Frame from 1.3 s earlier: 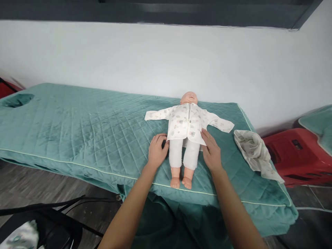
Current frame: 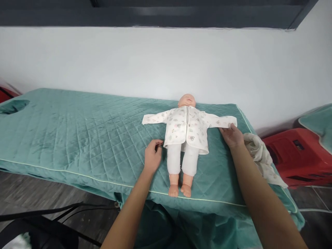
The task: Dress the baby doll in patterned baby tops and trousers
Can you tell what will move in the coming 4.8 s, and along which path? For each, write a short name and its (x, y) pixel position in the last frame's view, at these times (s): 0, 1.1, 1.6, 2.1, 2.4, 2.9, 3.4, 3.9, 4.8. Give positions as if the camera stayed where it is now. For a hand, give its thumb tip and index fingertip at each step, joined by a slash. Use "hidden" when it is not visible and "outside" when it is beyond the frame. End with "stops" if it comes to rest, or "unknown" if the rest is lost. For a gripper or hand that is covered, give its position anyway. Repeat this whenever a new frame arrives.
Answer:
left hand: (159, 147)/(163, 143) (160, 147)/(164, 144) (159, 147)/(163, 144) (147, 130)/(145, 121) (145, 124)/(146, 116) (141, 125)/(142, 117) (146, 126)/(146, 115) (149, 125)/(147, 116) (150, 129)/(147, 120)
right hand: (231, 123)/(229, 120) (235, 129)/(241, 123) (236, 129)/(243, 124) (215, 127)/(217, 122) (216, 127)/(219, 122) (216, 128)/(220, 122) (215, 127)/(219, 121) (214, 127)/(219, 122) (189, 108)/(193, 113)

